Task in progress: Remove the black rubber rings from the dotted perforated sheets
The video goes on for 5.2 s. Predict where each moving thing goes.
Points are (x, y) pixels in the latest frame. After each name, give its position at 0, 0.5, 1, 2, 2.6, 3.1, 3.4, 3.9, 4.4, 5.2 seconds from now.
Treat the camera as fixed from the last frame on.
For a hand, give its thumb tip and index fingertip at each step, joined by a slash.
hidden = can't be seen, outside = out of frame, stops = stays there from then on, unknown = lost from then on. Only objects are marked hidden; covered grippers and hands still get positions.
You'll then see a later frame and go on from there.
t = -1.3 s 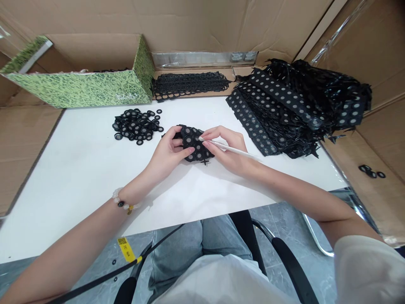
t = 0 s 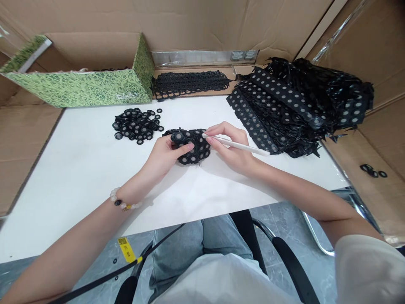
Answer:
black dotted perforated sheet: (192, 144) (194, 144) (193, 141) (190, 141) (186, 139) (186, 139) (188, 140) (194, 133) (196, 140) (192, 140)
white craft knife: (236, 144) (237, 146) (241, 142) (238, 126) (242, 129) (244, 129) (245, 127) (250, 121) (247, 132) (233, 143)
left hand: (196, 146)/(192, 143) (196, 146)/(191, 144) (199, 149)/(198, 143) (185, 143)/(181, 135) (196, 144)/(193, 135) (196, 143)/(192, 135) (198, 147)/(195, 135) (195, 142)/(191, 137) (197, 145)/(190, 147) (196, 148)/(186, 159)
right hand: (208, 140)/(209, 141) (207, 142)/(208, 144) (209, 137)/(212, 139) (214, 127)/(219, 131) (216, 129)/(222, 133) (216, 129)/(223, 132) (217, 124)/(224, 128) (225, 114)/(233, 120) (217, 125)/(221, 130) (203, 144)/(209, 147)

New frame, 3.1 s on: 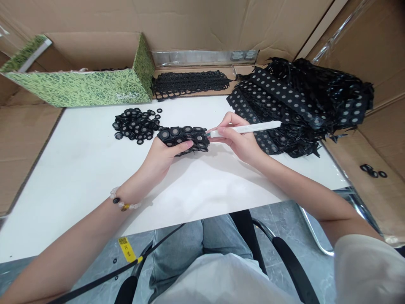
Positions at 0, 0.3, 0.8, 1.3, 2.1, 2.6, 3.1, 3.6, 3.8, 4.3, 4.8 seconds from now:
black dotted perforated sheet: (187, 139) (188, 140) (194, 133) (196, 140) (192, 140) (191, 141) (192, 141) (192, 140) (191, 140) (193, 140) (194, 140)
white craft knife: (244, 129) (245, 127) (250, 121) (247, 132) (233, 143) (233, 143) (229, 148) (228, 150) (230, 149) (232, 146) (231, 145)
left hand: (196, 143)/(192, 135) (198, 147)/(195, 135) (195, 142)/(192, 137) (197, 145)/(190, 147) (197, 148)/(186, 159) (197, 149)/(185, 160) (197, 150)/(182, 162) (196, 147)/(188, 149) (195, 146)/(186, 148) (195, 144)/(190, 145) (197, 146)/(192, 145)
right hand: (216, 129)/(223, 132) (217, 124)/(224, 128) (225, 114)/(233, 120) (218, 125)/(221, 130) (204, 144)/(209, 147) (204, 142)/(207, 145) (203, 143)/(203, 145) (204, 144)/(205, 147) (202, 144)/(204, 145) stops

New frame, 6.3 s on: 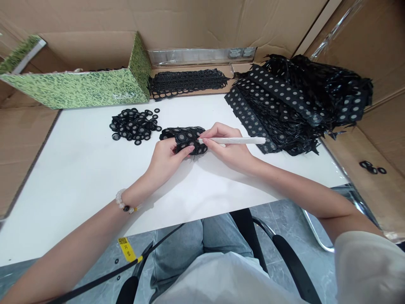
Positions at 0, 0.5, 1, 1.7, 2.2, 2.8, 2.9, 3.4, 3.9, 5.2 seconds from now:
black dotted perforated sheet: (188, 140) (188, 138) (185, 139) (183, 140) stops
white craft knife: (231, 140) (233, 138) (231, 130) (232, 135) (227, 145) (229, 146) (227, 146) (232, 134) (230, 135) (227, 142)
left hand: (194, 147)/(189, 156) (191, 142)/(186, 148) (192, 142)/(187, 140) (194, 145)/(191, 143) (193, 144)/(192, 142) (193, 144)/(191, 141) (195, 144)/(192, 142) (189, 143)/(186, 139) (195, 145)/(187, 136) (195, 144)/(190, 139)
right hand: (202, 140)/(206, 143) (204, 136)/(207, 139) (206, 132)/(212, 136) (203, 136)/(210, 140) (200, 139)/(205, 144) (201, 139)/(205, 144) (201, 139)/(205, 144) (204, 132)/(211, 138) (203, 135)/(211, 139) (201, 137)/(206, 141)

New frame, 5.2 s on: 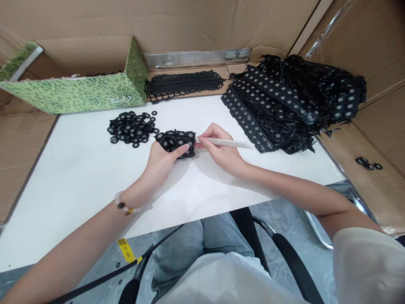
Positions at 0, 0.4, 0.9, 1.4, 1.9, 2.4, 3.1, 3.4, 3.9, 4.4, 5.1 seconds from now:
white craft knife: (223, 143) (226, 136) (224, 139) (228, 135) (226, 136) (225, 142) (226, 135) (227, 139) (226, 146) (233, 130) (229, 120)
left hand: (192, 146)/(187, 141) (188, 143)/(183, 136) (191, 144)/(186, 138) (192, 149)/(189, 136) (191, 146)/(186, 137) (192, 147)/(186, 137) (191, 147)/(186, 141) (191, 149)/(189, 141) (193, 147)/(188, 139) (190, 146)/(185, 144) (175, 139)/(172, 125)
right hand: (198, 138)/(203, 142) (200, 134)/(208, 139) (197, 137)/(206, 141) (202, 131)/(210, 135) (200, 135)/(206, 140) (197, 139)/(204, 143) (200, 135)/(208, 139) (199, 140)/(206, 144) (199, 143)/(204, 146) (205, 128)/(214, 134) (209, 119)/(216, 122)

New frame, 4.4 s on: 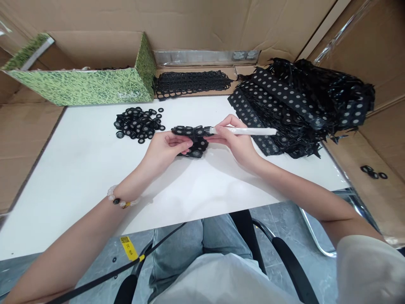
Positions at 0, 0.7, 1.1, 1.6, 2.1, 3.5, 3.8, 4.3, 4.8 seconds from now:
black dotted perforated sheet: (193, 139) (188, 135) (187, 138) (182, 140) (191, 135) (190, 142) stops
white craft knife: (241, 131) (236, 120) (214, 111) (207, 111) (231, 120) (221, 144) (229, 140) stops
left hand: (196, 144)/(191, 142) (181, 137)/(178, 122) (185, 145)/(186, 131) (174, 141)/(164, 111) (178, 125)/(181, 139) (194, 143)/(190, 145) (192, 139)/(190, 145) (195, 144)/(186, 153) (196, 144)/(184, 154)
right hand: (213, 127)/(221, 133) (216, 119)/(223, 122) (195, 119)/(202, 118) (188, 120)/(197, 120) (206, 120)/(210, 123) (199, 138)/(201, 140) (203, 134)/(206, 137) (199, 140)/(203, 142) (199, 140)/(204, 142)

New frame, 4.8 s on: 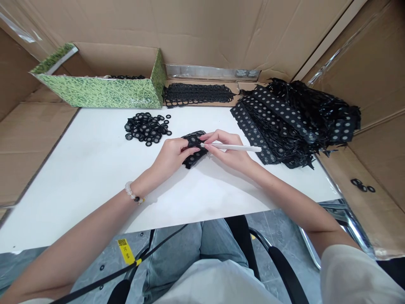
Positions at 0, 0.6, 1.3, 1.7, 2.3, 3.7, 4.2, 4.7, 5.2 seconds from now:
black dotted perforated sheet: (194, 147) (195, 147) (194, 177) (221, 155) (214, 151) (220, 170) (221, 165) (218, 167) (217, 165)
white craft knife: (231, 147) (234, 142) (238, 130) stops
black rubber ring: hidden hidden hidden hidden (203, 133) (198, 155) hidden hidden hidden
black rubber ring: hidden hidden hidden hidden hidden hidden (193, 152) (193, 149) (188, 145)
left hand: (200, 149)/(189, 159) (199, 149)/(184, 158) (181, 167)/(187, 166) unknown
right hand: (204, 146)/(208, 148) (210, 140)/(211, 141) (208, 147)/(189, 148) (232, 144)/(228, 148) (209, 141)/(210, 142) (199, 158)/(202, 161) (200, 151)/(211, 156) (197, 155)/(207, 160) (201, 158)/(205, 159)

